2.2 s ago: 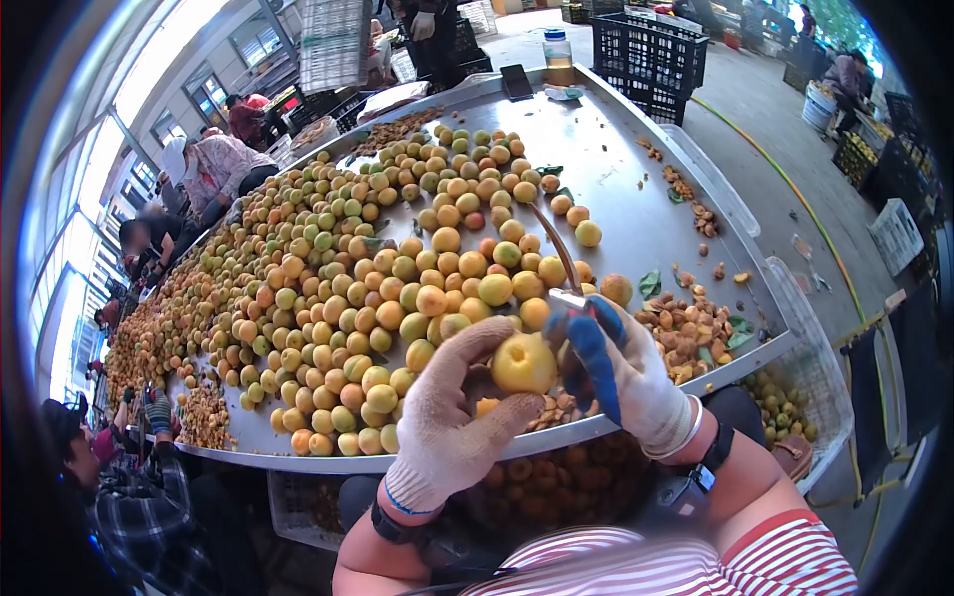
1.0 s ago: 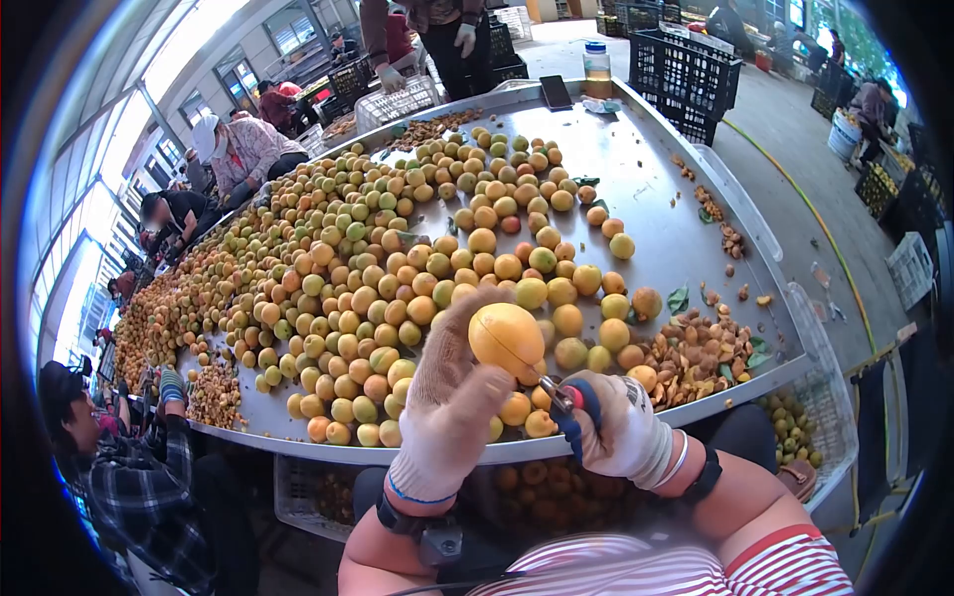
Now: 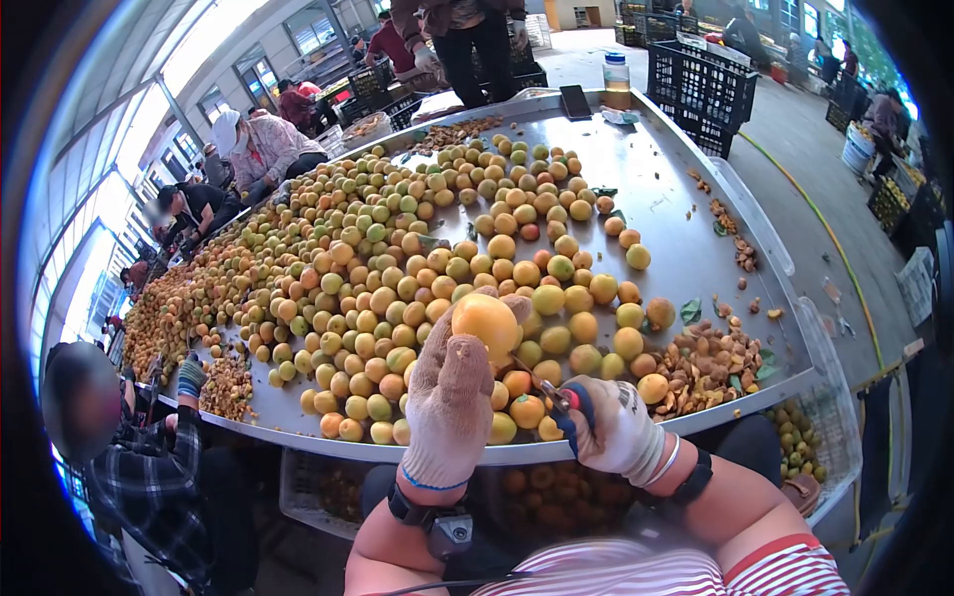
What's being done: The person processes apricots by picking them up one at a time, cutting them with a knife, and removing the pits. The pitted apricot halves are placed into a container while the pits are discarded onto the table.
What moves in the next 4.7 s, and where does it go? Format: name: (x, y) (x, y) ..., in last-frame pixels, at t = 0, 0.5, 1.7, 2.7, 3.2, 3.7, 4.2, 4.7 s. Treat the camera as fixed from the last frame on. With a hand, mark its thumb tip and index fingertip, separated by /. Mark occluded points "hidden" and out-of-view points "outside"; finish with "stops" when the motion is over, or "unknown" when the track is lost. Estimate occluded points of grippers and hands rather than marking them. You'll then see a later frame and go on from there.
curved knife with red handle: (549, 390) (602, 333) (627, 370) (807, 355) (776, 358) (723, 323) (707, 346) (676, 357)
yellow-orange apricot: (486, 326) (562, 379) (583, 411) (623, 431) (625, 432) (619, 417) (621, 403) (616, 395)
left hand: (459, 331)/(486, 296) (547, 376)/(544, 340) (577, 376)/(594, 399) (625, 452)/(636, 391) (624, 448)/(638, 393) (613, 425)/(627, 381) (615, 425)/(624, 383) (620, 416)/(632, 355)
right hand: (561, 409)/(565, 397) (576, 363)/(580, 336) (596, 389)/(599, 367) (763, 352)/(725, 414) (709, 357)/(684, 402) (683, 330)/(666, 368) (654, 340)/(651, 383) (626, 348)/(619, 349)

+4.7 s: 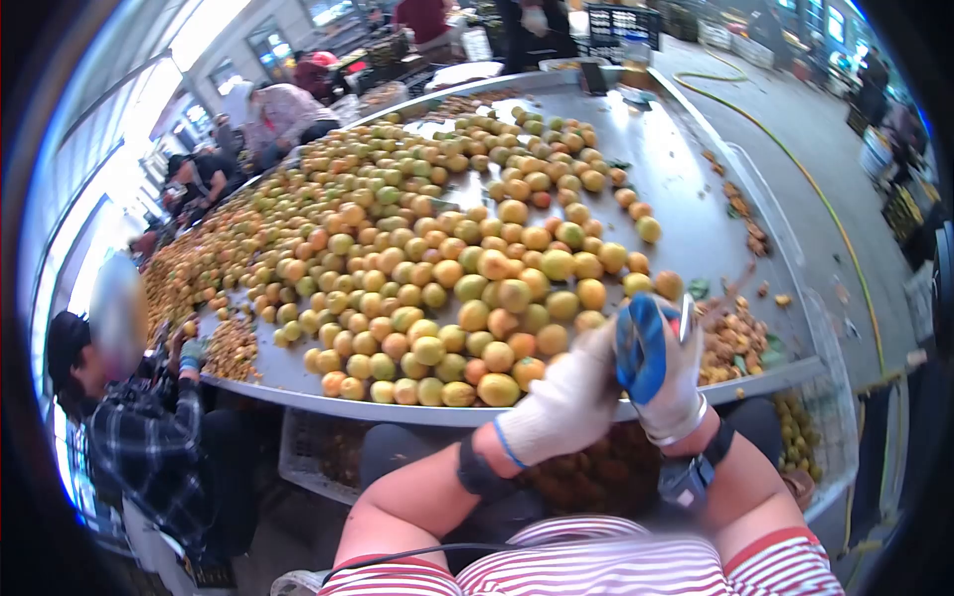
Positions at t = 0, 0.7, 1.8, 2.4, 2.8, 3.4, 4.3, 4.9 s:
curved knife with red handle: (683, 320) (699, 298) (669, 278) (620, 296) (618, 323) (634, 332) stops
yellow-orange apricot: (621, 358) (614, 347) (569, 346) hidden hidden hidden hidden hidden
left hand: (623, 380)/(639, 317) (619, 361)/(624, 318) (589, 343)/(573, 325) (558, 370)/(563, 342) (527, 283)/(511, 256) (356, 197)/(341, 186) (399, 251)/(387, 234) (339, 216)/(333, 208)
right hand: (633, 308)/(625, 309) (689, 257)/(689, 297) (628, 288)/(625, 296) (611, 316)/(612, 310) (612, 332)/(610, 331) (624, 342)/(628, 336) stops

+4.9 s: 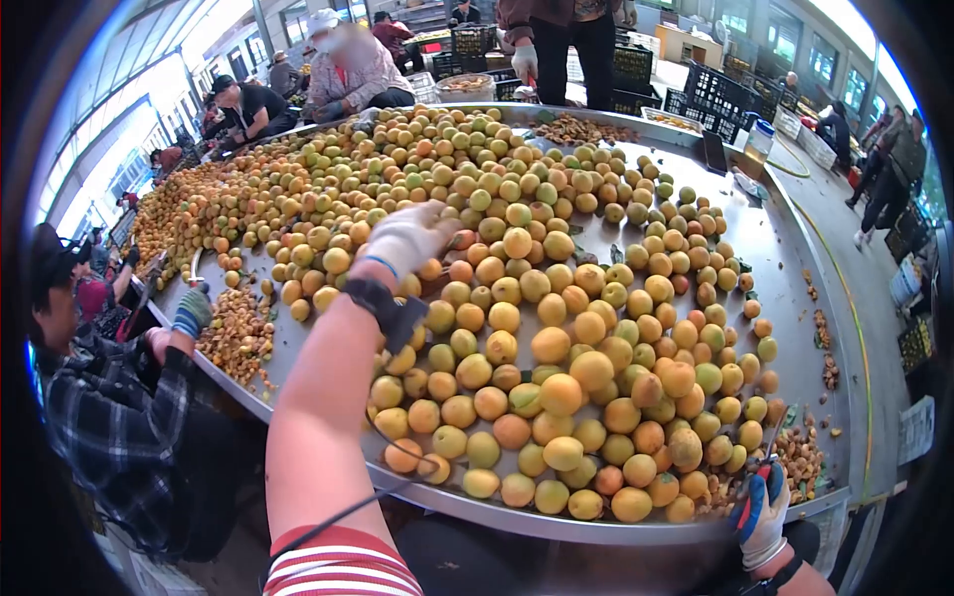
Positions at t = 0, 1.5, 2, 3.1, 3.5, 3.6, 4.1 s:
crumpled pinkish-brown wrapper: hidden hidden hidden (510, 291) (504, 280) (493, 277) (307, 348)
left hand: (457, 227)/(442, 210) (444, 292)/(431, 283) (513, 284)/(493, 269) (521, 284)/(494, 278) (498, 276)/(485, 262) (473, 281)/(465, 270) (291, 348)/(287, 343)

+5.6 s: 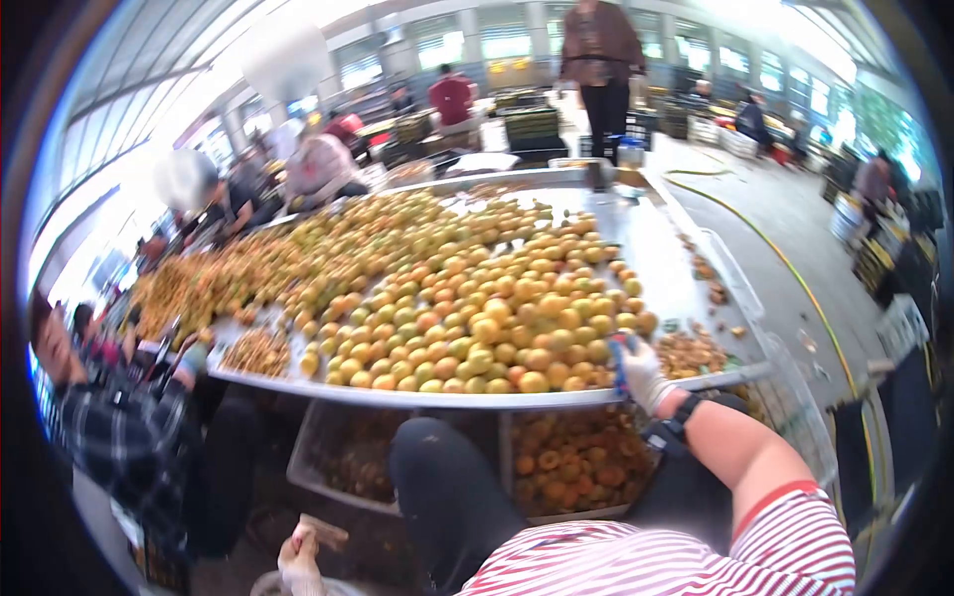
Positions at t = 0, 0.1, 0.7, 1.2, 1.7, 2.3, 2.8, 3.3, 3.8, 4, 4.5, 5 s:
curved knife with red handle: (617, 347) (615, 340) (678, 358) (699, 345) (841, 379) outside hidden (673, 355) (623, 379) (598, 371) (626, 370) (626, 370)
crumpled pinkish-brown wrapper: (320, 532) (325, 531) (338, 383) (632, 328) (824, 368) outside hidden hidden hidden hidden hidden hidden
left hand: (309, 540)/(308, 532) (314, 536)/(311, 528) (324, 396)/(325, 388) (633, 334)/(636, 323) (739, 353)/(743, 327) (670, 407)/(676, 385) (656, 414)/(658, 391) (578, 396)/(599, 372) (574, 383)/(588, 367) (577, 381)/(590, 363) (405, 382)/(410, 382) (692, 276)/(654, 280)
right hand: (612, 341)/(610, 342) (611, 340)/(609, 343) (686, 355)/(676, 360) (694, 361)/(699, 351) (842, 380)/(839, 377) outside unknown

